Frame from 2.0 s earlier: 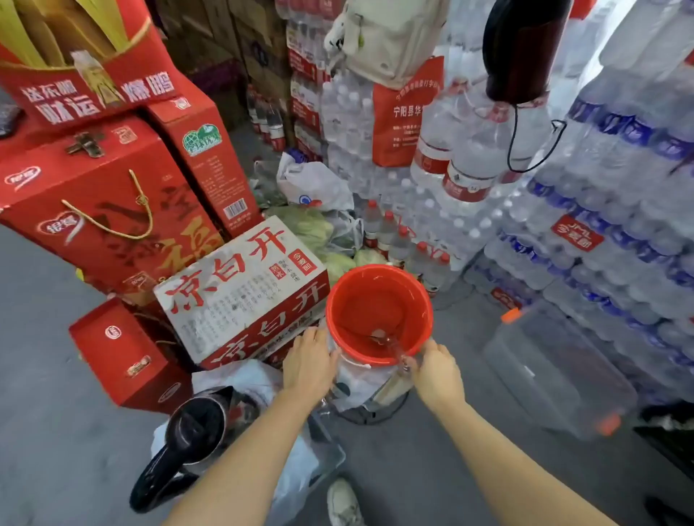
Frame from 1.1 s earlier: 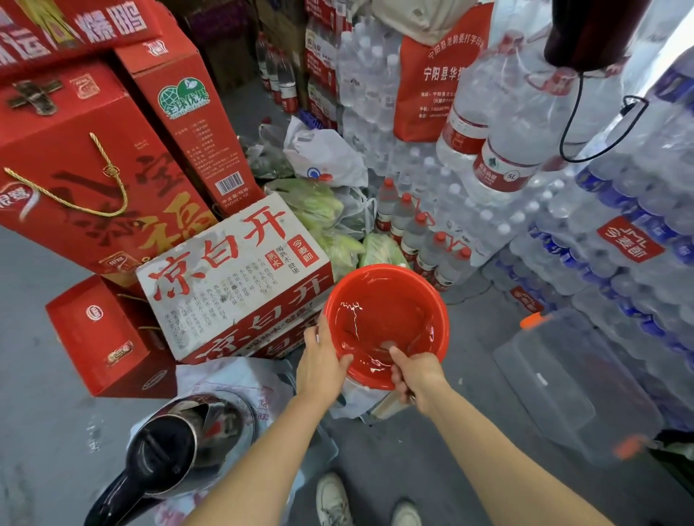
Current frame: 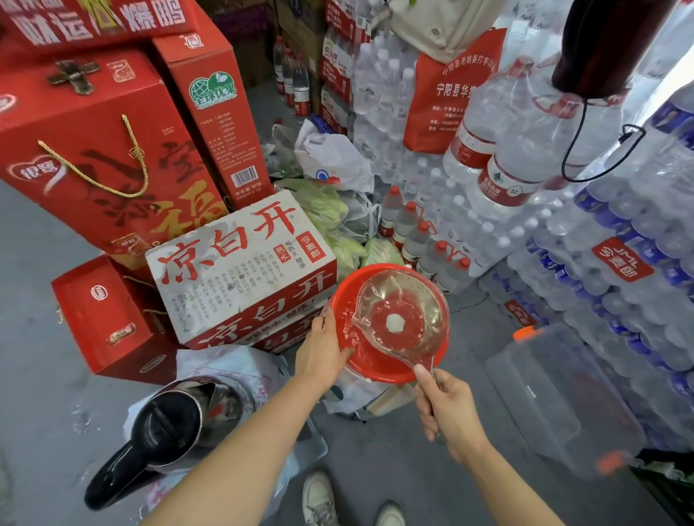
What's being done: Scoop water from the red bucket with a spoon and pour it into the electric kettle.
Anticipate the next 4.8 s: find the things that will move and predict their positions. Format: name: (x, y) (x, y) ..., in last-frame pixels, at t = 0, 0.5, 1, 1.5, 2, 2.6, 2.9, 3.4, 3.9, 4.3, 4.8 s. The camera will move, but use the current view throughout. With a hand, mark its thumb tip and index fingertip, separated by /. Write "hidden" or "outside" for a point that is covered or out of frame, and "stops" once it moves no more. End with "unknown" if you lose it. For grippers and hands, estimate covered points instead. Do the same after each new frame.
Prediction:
clear plastic ladle: (399, 318) (399, 330) (388, 358) (346, 403) (278, 441) (206, 447) (189, 435) (191, 423) (206, 402) (202, 397) (192, 400)
steel electric kettle with black lid and handle: (190, 425) (190, 425) (190, 425) (195, 431) (176, 453) (161, 465) stops
left hand: (355, 347)/(333, 299) (322, 368)/(313, 326) (200, 464)/(186, 414) (124, 474)/(160, 425) (143, 489)/(95, 476) (110, 507)/(27, 466) (100, 519)/(11, 476) (100, 523)/(17, 476) outside/(22, 477) (101, 524)/(22, 475) outside/(17, 478)
right hand: (415, 365)/(424, 393) (417, 377)/(425, 403) (414, 404)/(428, 431) (375, 451)/(388, 486) (310, 503)/(315, 516) (244, 508)/(262, 522) (228, 491)/(251, 512) (230, 481)/(248, 501) (238, 460)/(256, 475) (238, 453)/(259, 474) (236, 454)/(253, 477)

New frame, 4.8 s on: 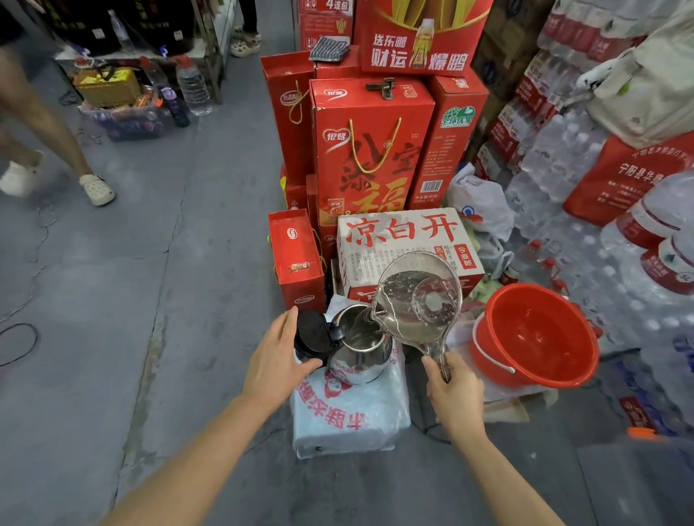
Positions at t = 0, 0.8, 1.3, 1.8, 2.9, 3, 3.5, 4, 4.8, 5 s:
clear plastic ladle: (418, 303) (395, 301) (386, 301) (447, 311) (528, 331) (532, 332) (560, 337) (581, 321) (425, 320) (422, 315)
left hand: (322, 358)/(293, 305) (322, 358)/(294, 303) (323, 358)/(295, 303) (319, 365)/(299, 315) (519, 357)/(493, 310) (520, 357)/(494, 310) (519, 357)/(495, 312) (522, 346)/(504, 297) (325, 364)/(298, 307) (324, 352)/(297, 303)
right hand: (427, 356)/(435, 377) (404, 358)/(417, 357) (421, 400)/(418, 341) (450, 362)/(446, 367) (550, 362)/(555, 343) (558, 367)/(564, 352) (590, 385)/(596, 365) (613, 378)/(619, 354) (450, 382)/(463, 345) (442, 376)/(458, 340)

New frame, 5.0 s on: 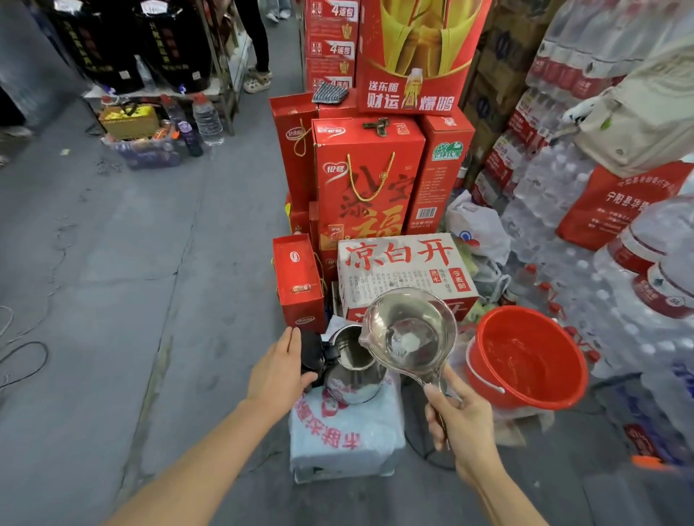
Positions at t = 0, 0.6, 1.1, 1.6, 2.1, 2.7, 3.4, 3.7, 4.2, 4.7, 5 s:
clear plastic ladle: (410, 334) (416, 327) (412, 325) (404, 321) (389, 317) (366, 320) (573, 352) (559, 351) (525, 354) (529, 354) (546, 354)
steel electric kettle with black lid and handle: (354, 364) (354, 362) (355, 362) (354, 362) (351, 362) (350, 364) (371, 363) (382, 364) (384, 355) stops
left hand: (319, 369)/(295, 322) (317, 368)/(297, 320) (317, 363)/(300, 317) (324, 359)/(307, 314) (321, 361)/(307, 315) (325, 364)/(310, 315) (358, 351)/(349, 315) (376, 350)/(370, 321) (433, 359)/(425, 326) (502, 375)/(491, 343) (506, 372)/(502, 334)
right hand: (427, 391)/(444, 358) (429, 380)/(454, 347) (427, 375)/(449, 344) (418, 370)/(435, 338) (402, 379)/(410, 342) (410, 407)/(396, 337) (576, 397)/(607, 372) (562, 384)/(577, 353) (550, 381)/(545, 350) (553, 391)/(562, 376) (573, 398)/(580, 382)

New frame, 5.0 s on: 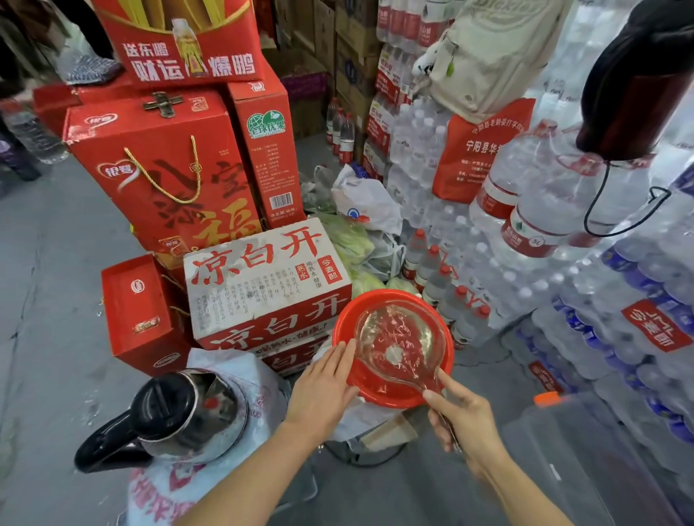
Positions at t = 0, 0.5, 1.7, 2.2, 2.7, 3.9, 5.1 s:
clear plastic ladle: (400, 345) (361, 336) (187, 374) (186, 365) (192, 357) (337, 354) (387, 362)
steel electric kettle with black lid and handle: (190, 415) (183, 425) (139, 439) (138, 439) (132, 443) (161, 431) (173, 412)
left hand: (361, 379)/(351, 334) (172, 394)/(157, 373) (54, 455)/(64, 424) (40, 455)/(57, 429) (37, 450)/(47, 424) (66, 457)/(53, 425) (290, 428)/(284, 383)
right hand: (427, 395)/(440, 366) (392, 405)/(405, 360) (207, 446)/(229, 392) (209, 435)/(228, 383) (212, 427)/(236, 374) (326, 422)/(366, 388) (413, 408)/(429, 393)

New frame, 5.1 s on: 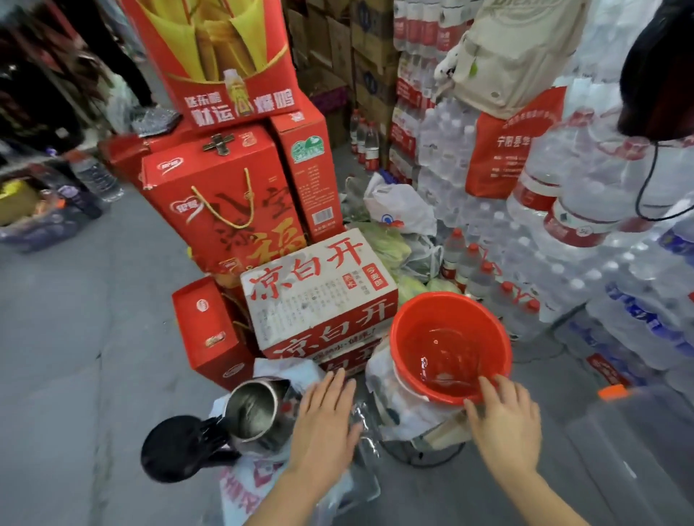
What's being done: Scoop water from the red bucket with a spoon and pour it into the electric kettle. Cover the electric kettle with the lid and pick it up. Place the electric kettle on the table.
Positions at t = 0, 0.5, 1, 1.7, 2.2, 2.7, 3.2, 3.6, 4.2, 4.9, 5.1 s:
steel electric kettle with black lid and handle: (260, 415) (245, 423) (239, 421) (253, 415) (258, 392) (265, 381) outside hidden hidden hidden hidden
left hand: (363, 427)/(351, 385) (200, 434)/(186, 417) (215, 437)/(216, 424) (195, 427)/(208, 453) (206, 399)/(204, 413) (210, 391)/(227, 324) outside unknown
right hand: (475, 405)/(489, 390) (301, 455)/(308, 428) (244, 433)/(259, 405) (289, 399)/(292, 384) (311, 384)/(296, 381) (357, 380)/(330, 383) outside unknown

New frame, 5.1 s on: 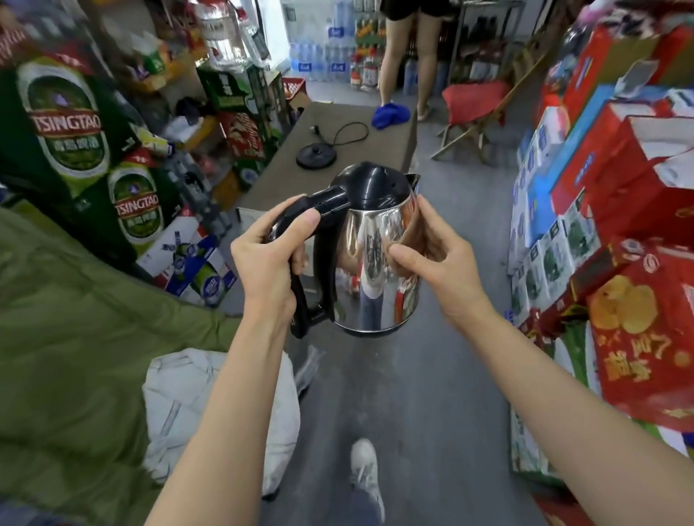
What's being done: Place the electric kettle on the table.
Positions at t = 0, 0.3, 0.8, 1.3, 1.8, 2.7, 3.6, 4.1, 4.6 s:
steel electric kettle with black lid and handle: (370, 249) (375, 165) (374, 101) (345, 74) (334, 72) (310, 106) (316, 101) (313, 108) (314, 108)
left hand: (312, 214)/(304, 202) (337, 130)/(328, 126) (348, 80)/(337, 79) (329, 53)/(313, 60) (323, 59)/(308, 66) (305, 103)/(291, 107) (310, 91)/(301, 107) (302, 104)/(294, 116) (305, 106)/(295, 114)
right hand: (390, 249)/(415, 198) (389, 166)/(409, 133) (385, 100)/(388, 78) (355, 77)/(350, 60) (340, 74)/(321, 60) (318, 109)/(298, 95) (306, 93)/(307, 100) (308, 96)/(306, 105) (311, 97)/(304, 99)

